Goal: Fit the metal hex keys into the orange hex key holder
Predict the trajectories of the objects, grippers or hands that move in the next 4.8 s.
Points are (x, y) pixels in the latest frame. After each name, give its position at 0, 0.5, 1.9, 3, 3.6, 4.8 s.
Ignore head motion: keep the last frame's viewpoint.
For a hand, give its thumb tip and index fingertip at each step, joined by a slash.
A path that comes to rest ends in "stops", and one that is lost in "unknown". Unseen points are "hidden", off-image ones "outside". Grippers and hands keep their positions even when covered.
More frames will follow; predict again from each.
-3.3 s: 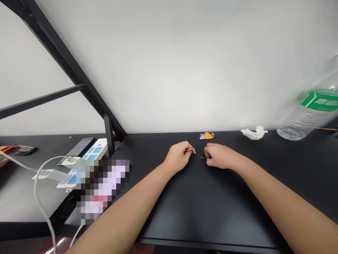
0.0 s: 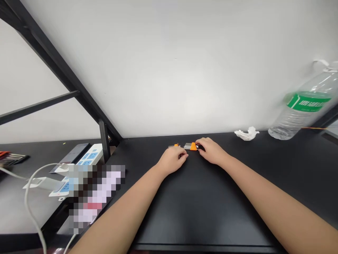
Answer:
orange hex key holder: (193, 147) (194, 147) (188, 156) stops
left hand: (187, 156)/(186, 159) (186, 154)/(185, 159) (190, 160)/(191, 154) stops
right hand: (201, 149)/(195, 146) (199, 148)/(195, 146) (194, 157)/(190, 155) (195, 158)/(194, 156) (199, 159)/(199, 158) (204, 157)/(200, 156)

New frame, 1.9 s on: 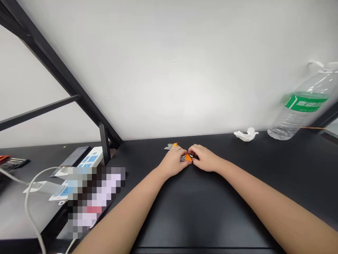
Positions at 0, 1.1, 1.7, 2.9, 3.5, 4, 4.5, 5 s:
large metal hex key: hidden (192, 158) (194, 160) (197, 158) (206, 153) (215, 149) stops
right hand: (193, 158)/(190, 156) (195, 159)/(193, 157) (198, 160)/(199, 159) (203, 158)/(200, 157) (214, 152)/(210, 151) (193, 159)/(194, 160) (199, 162)/(199, 162) (203, 159)/(203, 160)

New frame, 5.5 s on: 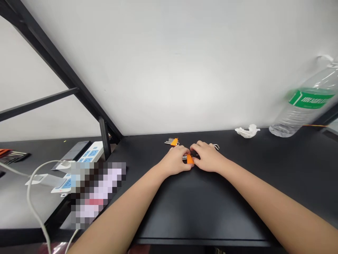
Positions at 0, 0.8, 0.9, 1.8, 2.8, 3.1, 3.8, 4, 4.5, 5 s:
orange hex key holder: (190, 159) (190, 161) (191, 161) (190, 161) (188, 158) (186, 154) (190, 149) (188, 148) (189, 148) (192, 150)
large metal hex key: (215, 145) (215, 145) (215, 145) (215, 145) (215, 145) (217, 147) (213, 145) (203, 153) (200, 153) (199, 160)
medium metal hex key: hidden hidden hidden (199, 156) (206, 153) stops
medium metal hex key: hidden hidden hidden hidden (198, 161) (213, 165) stops
left hand: (192, 165)/(190, 160) (193, 166)/(188, 161) (193, 166)/(189, 161) (196, 166)/(193, 160) (193, 166)/(189, 157) (190, 161)/(188, 151) (192, 148)/(191, 142) (191, 147)/(190, 141) (193, 148)/(190, 141) (195, 150)/(191, 144)
right hand: (194, 157)/(192, 153) (192, 160)/(192, 163) (195, 160)/(195, 163) (207, 158)/(208, 161) (202, 158)/(201, 158) (217, 139)/(214, 138) (218, 146)/(214, 147) (209, 152)/(205, 154) (208, 152)/(202, 154) (204, 149)/(204, 148)

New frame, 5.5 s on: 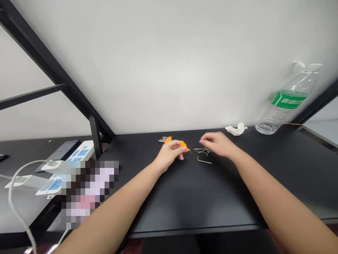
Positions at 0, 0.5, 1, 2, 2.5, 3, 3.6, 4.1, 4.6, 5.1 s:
large metal hex key: (189, 150) (189, 152) (189, 153) hidden hidden (188, 158) (187, 158) (188, 157) (189, 157) (191, 158)
large metal hex key: hidden (208, 138) (191, 147) (188, 149) (187, 151) (189, 155) (189, 154) hidden hidden hidden
medium metal hex key: (199, 149) (199, 149) (199, 149) (199, 149) (199, 149) (199, 149) (199, 150) (190, 150) stops
left hand: (188, 148)/(186, 148) (186, 145)/(185, 150) (185, 145)/(184, 151) (186, 146)/(185, 151) (187, 155)/(188, 142) (184, 157)/(189, 145) (184, 156)/(188, 144) (186, 155)/(188, 144) (188, 157)/(189, 145) (191, 158)/(191, 147)
right hand: (202, 142)/(202, 145) (214, 142)/(212, 143) (198, 149)/(195, 152) (190, 153)/(190, 151) (186, 153)/(188, 151) (203, 145)/(201, 147) (206, 153)/(205, 153) (196, 151)/(191, 154) (197, 150)/(191, 153) (191, 151)/(188, 154)

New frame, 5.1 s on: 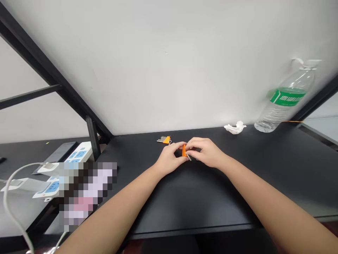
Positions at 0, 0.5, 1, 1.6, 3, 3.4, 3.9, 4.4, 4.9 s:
orange hex key holder: (184, 150) (182, 149) (182, 149) (183, 149) (184, 148) (181, 149) (184, 144) stops
large metal hex key: (189, 157) (188, 156) (187, 156) (186, 157) (186, 156) (180, 152) (176, 149) (174, 149) (177, 151)
medium metal hex key: (201, 161) (201, 161) (201, 161) hidden hidden hidden (195, 152) (190, 145) (189, 146)
small metal hex key: (200, 152) (200, 152) (202, 152) (191, 145) (187, 147) hidden hidden hidden hidden
left hand: (189, 157)/(189, 146) (185, 155)/(187, 142) (183, 155)/(187, 142) (183, 155)/(187, 142) (183, 154)/(187, 140) (182, 148)/(191, 146) stops
right hand: (189, 151)/(186, 154) (192, 147)/(193, 151) (209, 154)/(209, 156) (196, 151)/(190, 146) (190, 147)/(185, 149) (187, 145)/(184, 142) (199, 154)/(201, 156) (197, 149)/(196, 151) (194, 147)/(194, 150)

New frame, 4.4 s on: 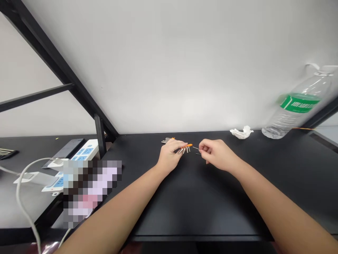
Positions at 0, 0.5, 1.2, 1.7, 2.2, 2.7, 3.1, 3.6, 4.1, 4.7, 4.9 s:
small metal hex key: hidden hidden hidden hidden hidden (208, 155) (208, 155) (209, 153) (201, 148) (195, 151) (195, 150)
thin metal hex key: hidden hidden hidden (200, 154) (194, 150) (205, 140) (208, 145) (208, 146) hidden hidden hidden
right hand: (203, 152)/(202, 154) (200, 150)/(199, 153) (190, 149)/(198, 153) (208, 152)/(206, 155) (197, 153)/(194, 156) (206, 143)/(207, 146) (216, 146)/(217, 149) (216, 156)/(216, 156) (211, 155)/(210, 155) (205, 155)/(204, 157) (204, 154)/(203, 158)

